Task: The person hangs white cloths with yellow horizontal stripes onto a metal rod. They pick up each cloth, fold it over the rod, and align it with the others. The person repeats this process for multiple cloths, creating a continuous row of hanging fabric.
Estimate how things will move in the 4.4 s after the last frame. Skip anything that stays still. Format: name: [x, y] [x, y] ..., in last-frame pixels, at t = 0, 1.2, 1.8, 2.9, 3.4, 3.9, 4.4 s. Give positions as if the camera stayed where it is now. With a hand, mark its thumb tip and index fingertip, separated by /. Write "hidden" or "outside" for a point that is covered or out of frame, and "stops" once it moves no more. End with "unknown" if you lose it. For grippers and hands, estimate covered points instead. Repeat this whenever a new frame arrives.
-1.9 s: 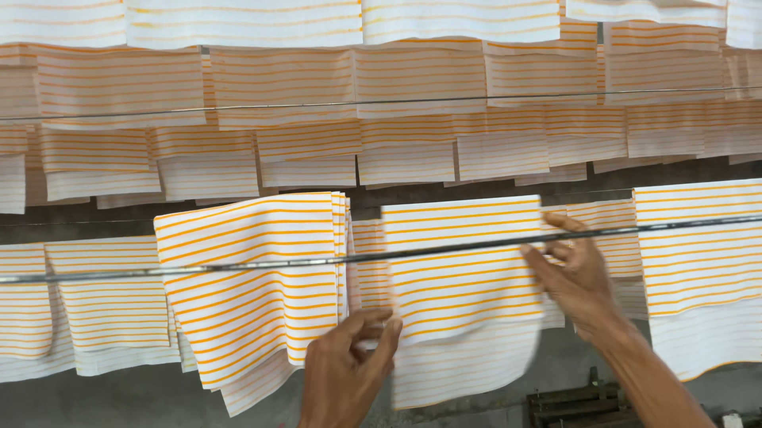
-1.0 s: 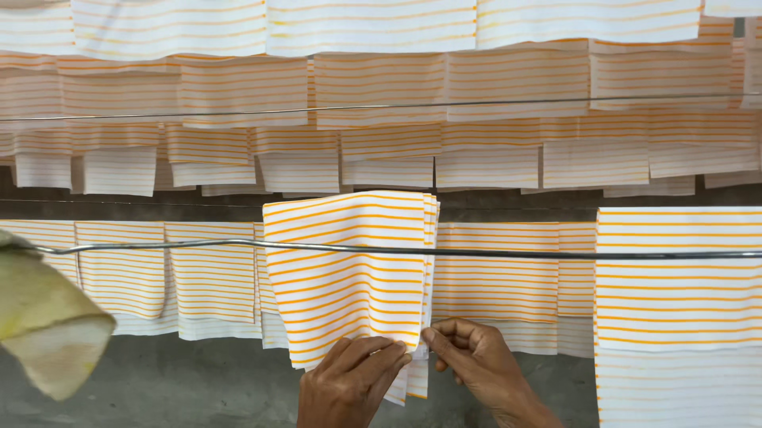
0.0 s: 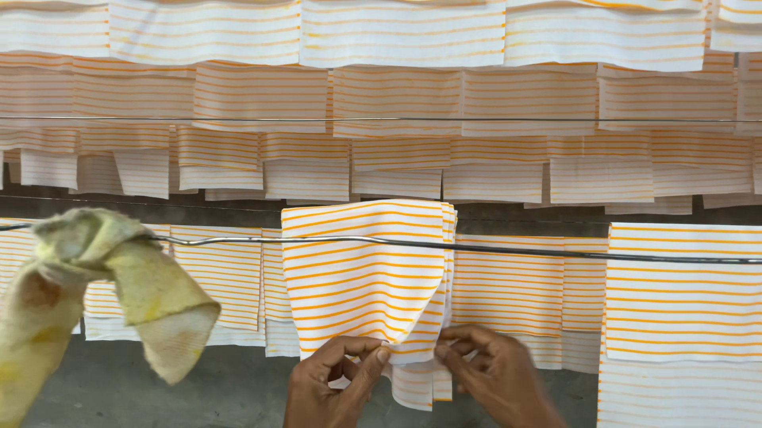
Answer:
stack of yellow-striped white cloths: [371, 297] [371, 297] [371, 297] [368, 289] [366, 298] [354, 303] [244, 302]
white cloth with yellow stripes: [363, 281] [417, 166] [526, 249] [525, 309] [525, 309] [528, 325] [546, 317]
left hand: [388, 359]/[388, 359] [377, 118]/[360, 126] [474, 151]/[476, 165] [325, 369]/[338, 352] [283, 235]/[281, 250] [307, 219]/[304, 239] [183, 211]/[184, 225]
right hand: [442, 360]/[435, 357] [479, 117]/[462, 136] [627, 147]/[609, 153] [394, 406]/[377, 386] [410, 391]/[393, 376] [546, 234]/[539, 238] [545, 243]/[552, 234]

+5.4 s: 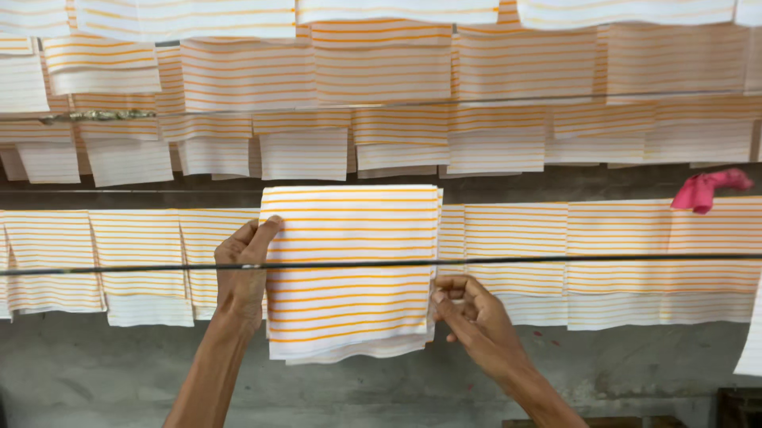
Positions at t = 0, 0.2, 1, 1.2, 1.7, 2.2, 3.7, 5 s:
white cloth with yellow stripes: hidden hidden [354, 271] [353, 269] [349, 267] [335, 272] [649, 204] [663, 260]
left hand: [279, 229]/[276, 248] [286, 267]/[272, 261] [435, 330]/[423, 318] [427, 321]/[429, 322] [414, 318]/[423, 326] [430, 367]/[434, 377] [590, 114]/[578, 142] [434, 343]/[428, 329]
right hand: [440, 305]/[434, 301] [440, 302]/[438, 293] [440, 311]/[431, 320] [440, 311]/[432, 318] [428, 311]/[420, 309] [397, 268]/[425, 299] [708, 102]/[683, 121] [463, 321]/[456, 307]

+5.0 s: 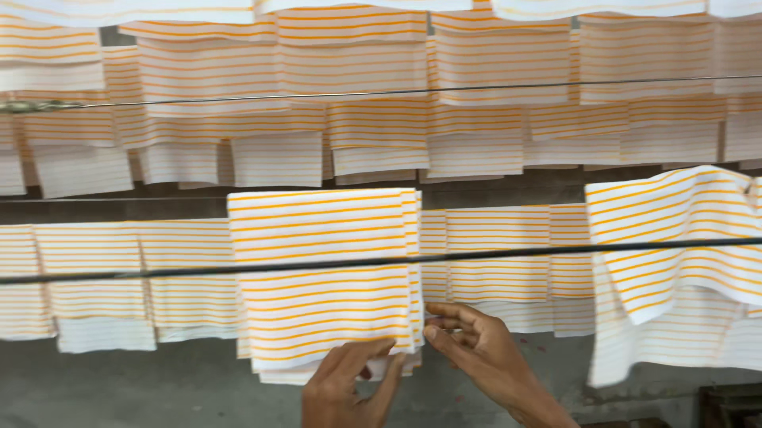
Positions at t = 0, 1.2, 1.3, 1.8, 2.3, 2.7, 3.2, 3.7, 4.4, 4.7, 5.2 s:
stack of yellow-striped white cloths: [325, 283] [325, 283] [325, 283] [325, 283] [325, 283] [325, 283] [334, 287] [200, 294] outside outside outside
white cloth with yellow stripes: [321, 276] [314, 262] [304, 212] [417, 159] [504, 244] [518, 280] [516, 288] stops
left hand: [404, 362]/[396, 347] [227, 273]/[258, 266] [230, 207]/[244, 207] [363, 71]/[364, 90] [454, 114]/[406, 153] [474, 246]/[419, 284] [270, 275]/[253, 243] [156, 270]/[122, 255] outside [53, 334]/[60, 328] outside
right hand: [435, 336]/[430, 321] [363, 205]/[351, 252] [370, 157]/[349, 188] [477, 83]/[459, 101] [598, 108]/[578, 121] [629, 238]/[599, 255] [572, 308]/[546, 318] [411, 321]/[398, 331] [107, 336]/[108, 330] [83, 344]/[93, 339] [31, 309]/[42, 341]

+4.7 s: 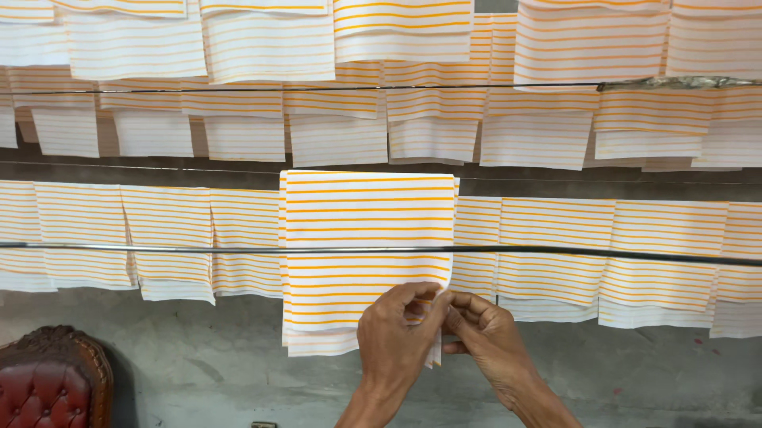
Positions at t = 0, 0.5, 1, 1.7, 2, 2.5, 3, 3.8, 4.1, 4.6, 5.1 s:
white cloth with yellow stripes: [368, 256] [364, 253] [349, 223] [488, 170] [566, 219] [577, 279] [574, 274] [730, 284] stops
left hand: [447, 304]/[441, 299] [419, 307]/[417, 299] [253, 226]/[303, 218] [432, 66]/[421, 78] [502, 125]/[469, 168] [502, 285]/[472, 301] [481, 281]/[477, 295] [419, 309]/[419, 304] [433, 323]/[430, 310] [432, 322]/[431, 316] [425, 340]/[424, 336]
right hand: [443, 315]/[434, 309] [458, 281]/[447, 311] [422, 160]/[409, 196] [568, 75]/[548, 89] [691, 119]/[679, 140] [652, 284]/[646, 319] [629, 246]/[651, 220] [533, 297]/[526, 282] [440, 317]/[429, 319] [446, 318]/[435, 320] [395, 252]/[431, 287]

